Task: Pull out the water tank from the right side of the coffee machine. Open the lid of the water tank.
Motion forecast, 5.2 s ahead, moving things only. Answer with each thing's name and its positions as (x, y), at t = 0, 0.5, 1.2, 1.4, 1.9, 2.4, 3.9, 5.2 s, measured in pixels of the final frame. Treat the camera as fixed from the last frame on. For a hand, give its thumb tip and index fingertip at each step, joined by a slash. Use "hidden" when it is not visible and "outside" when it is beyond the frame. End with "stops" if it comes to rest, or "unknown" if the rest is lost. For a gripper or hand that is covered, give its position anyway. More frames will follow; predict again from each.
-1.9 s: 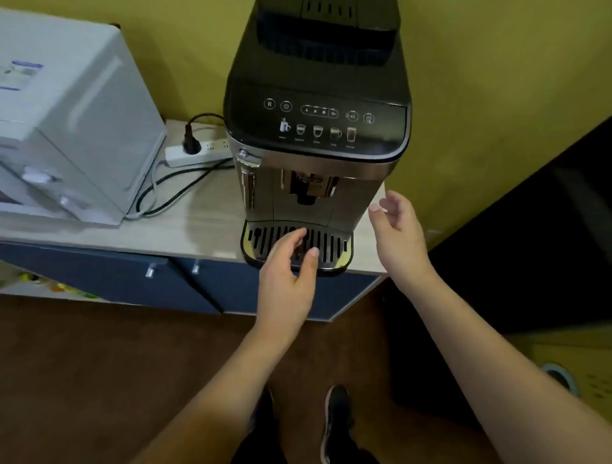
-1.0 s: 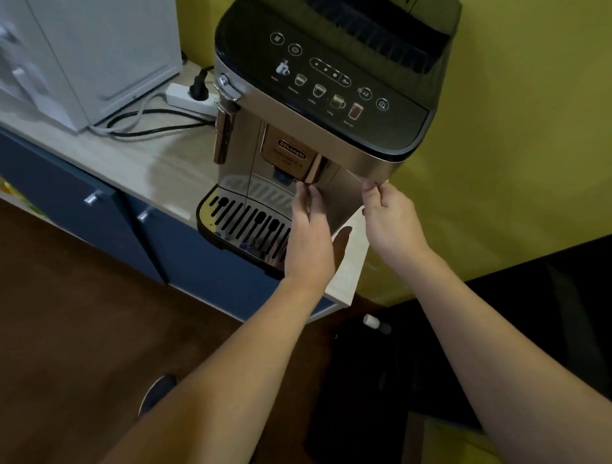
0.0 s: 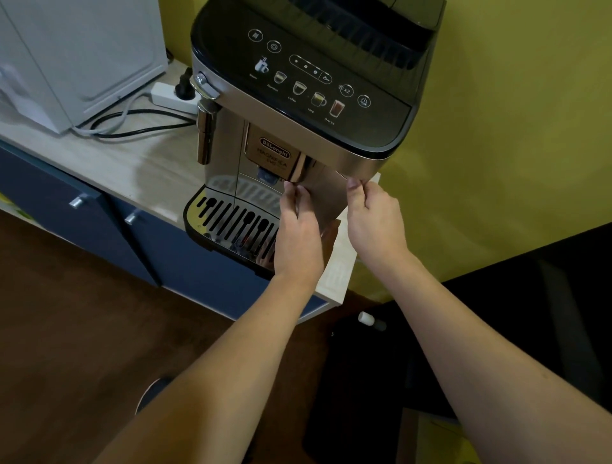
clear water tank with silver front: (330, 198) (330, 203) (332, 209) (329, 214) (323, 225) (318, 241) (385, 212) (382, 207)
long clear plastic tank lid: hidden hidden (336, 182) (334, 190) (330, 200) (328, 214) (403, 182) (414, 158)
right hand: (353, 176)/(347, 199) (356, 177)/(350, 208) (353, 188)/(343, 207) (351, 193)/(341, 194) (342, 197)/(339, 190) (333, 217)/(328, 221) (391, 215)/(384, 212) (401, 208)/(397, 209)

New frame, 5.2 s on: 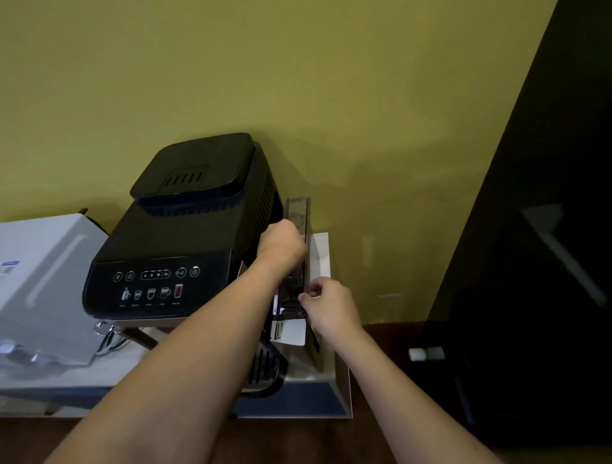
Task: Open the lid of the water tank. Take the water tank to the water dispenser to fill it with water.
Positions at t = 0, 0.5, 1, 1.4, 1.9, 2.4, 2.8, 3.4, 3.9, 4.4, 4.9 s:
clear water tank with silver front: (298, 292) (286, 341) (286, 341) (286, 341) (286, 341) (286, 341) (290, 294) (310, 296) (345, 360) outside outside
long clear plastic tank lid: (295, 244) (86, 130) outside (134, 315) (158, 322) (142, 338) stops
left hand: (292, 246)/(294, 249) (104, 163)/(108, 171) outside (137, 315)/(128, 317) (157, 319)/(153, 324) (166, 387)/(174, 379) (271, 366)/(260, 349) (306, 344)/(279, 327) (292, 417)/(276, 360) outside outside
right hand: (303, 290)/(307, 288) (192, 239)/(190, 220) outside (126, 358)/(121, 358) (140, 359)/(138, 355) (198, 391)/(202, 378) (329, 328)/(315, 298) (309, 293)/(279, 289) (332, 402)/(322, 339) outside/(365, 450) outside

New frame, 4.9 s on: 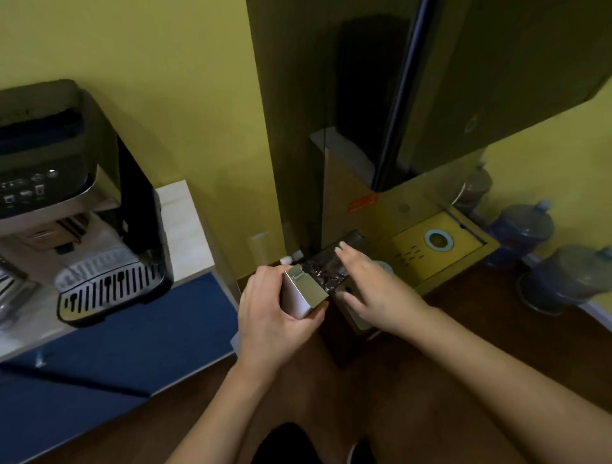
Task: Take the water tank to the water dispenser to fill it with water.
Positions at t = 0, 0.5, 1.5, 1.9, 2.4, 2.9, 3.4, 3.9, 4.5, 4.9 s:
clear water tank with silver front: (330, 277) (381, 263) (400, 275) (392, 276) (403, 266) (474, 232) (502, 207) (534, 177) (533, 173) (530, 173)
left hand: (331, 303)/(300, 271) (402, 286)/(375, 258) (468, 253)/(455, 236) (464, 255)/(452, 233) (464, 250)/(456, 228) (526, 229)/(492, 203) (570, 206)/(534, 194) (588, 183)/(573, 165) (588, 174)/(571, 159) (582, 174)/(567, 158)
right hand: (335, 292)/(334, 241) (395, 294)/(415, 251) (425, 299)/(411, 259) (415, 303)/(397, 286) (427, 279)/(416, 254) (505, 222)/(500, 221) (543, 184)/(531, 176) (575, 128)/(588, 77) (566, 126)/(582, 78) (562, 128)/(585, 76)

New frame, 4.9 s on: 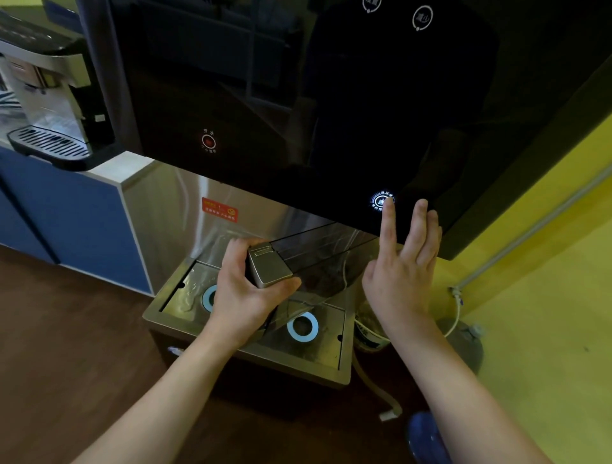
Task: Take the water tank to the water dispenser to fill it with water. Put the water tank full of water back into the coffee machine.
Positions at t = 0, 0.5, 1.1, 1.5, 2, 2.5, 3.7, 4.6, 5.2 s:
clear water tank with silver front: (308, 268) (310, 268) (309, 268) (309, 266) (294, 270) (198, 282) (54, 155) (132, 116) (119, 133)
left hand: (298, 280)/(275, 241) (301, 281)/(277, 242) (299, 282)/(277, 240) (297, 280)/(276, 240) (287, 282)/(267, 237) (160, 287)/(148, 250) outside (114, 118)/(101, 109) (15, 123)/(20, 120)
right hand: (383, 257)/(395, 201) (384, 255)/(398, 200) (383, 256)/(397, 200) (384, 255)/(398, 200) (329, 273)/(329, 228) (218, 288)/(213, 232) (63, 154)/(48, 134) (143, 102)/(124, 95) (29, 90)/(36, 96)

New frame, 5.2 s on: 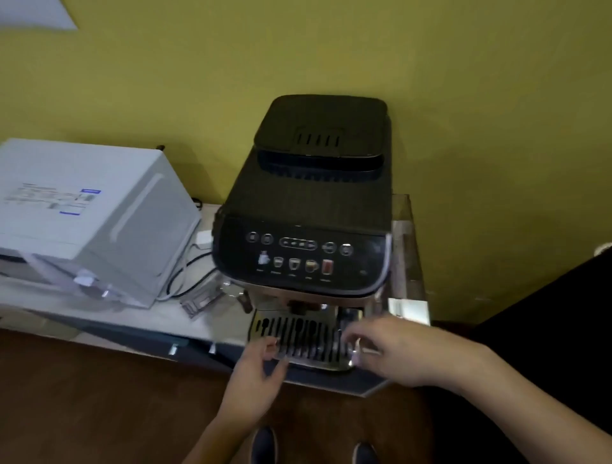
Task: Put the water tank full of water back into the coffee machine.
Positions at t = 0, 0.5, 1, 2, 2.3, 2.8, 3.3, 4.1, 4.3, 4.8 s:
clear water tank with silver front: (406, 273) (406, 273) (406, 273) (406, 273) (406, 273) (406, 273) (406, 273) (439, 282) (438, 281) (437, 270)
long clear plastic tank lid: (206, 298) (206, 298) (211, 278) outside (506, 46) (451, 237) (424, 244) (421, 240) stops
left hand: (287, 361)/(275, 339) (167, 309)/(166, 287) (184, 309)/(181, 289) (273, 183)/(233, 121) (440, 232)/(399, 151) (483, 286)/(432, 268) (438, 292)/(405, 270) (433, 292)/(392, 276) (432, 292)/(391, 276) (434, 287)/(398, 279)
right hand: (350, 356)/(340, 342) (201, 312)/(200, 310) (209, 289)/(223, 289) (254, 82)/(264, 74) (481, 128)/(490, 127) (447, 238)/(457, 250) (425, 252)/(428, 265) (434, 253)/(432, 259) (433, 255)/(432, 264) (415, 249)/(425, 257)

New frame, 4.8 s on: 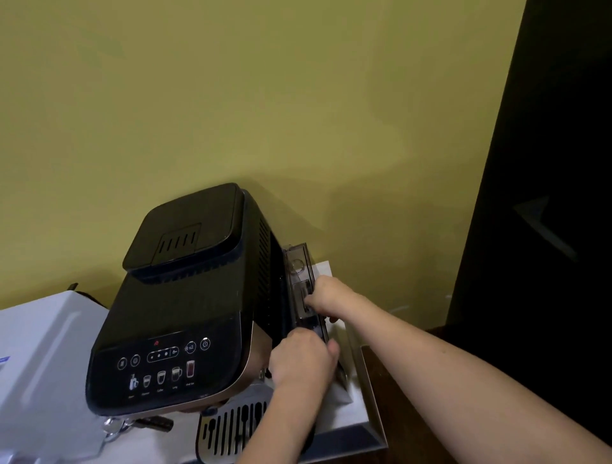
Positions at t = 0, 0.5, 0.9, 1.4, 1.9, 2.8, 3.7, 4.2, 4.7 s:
clear water tank with silver front: (316, 320) (318, 326) (317, 442) outside outside outside (257, 459) (266, 432) (269, 400)
long clear plastic tank lid: (304, 290) (311, 303) (308, 436) outside outside (241, 455) (246, 449) (255, 419) (260, 387)
left hand: (330, 334)/(302, 336) (337, 360)/(304, 351) outside outside outside outside outside outside (273, 418)/(234, 426)
right hand: (312, 299)/(319, 305) (320, 316)/(326, 326) (324, 458)/outside outside outside (251, 453)/outside (258, 440)/(271, 457) (265, 407)/(269, 400) (276, 368)/(280, 341)

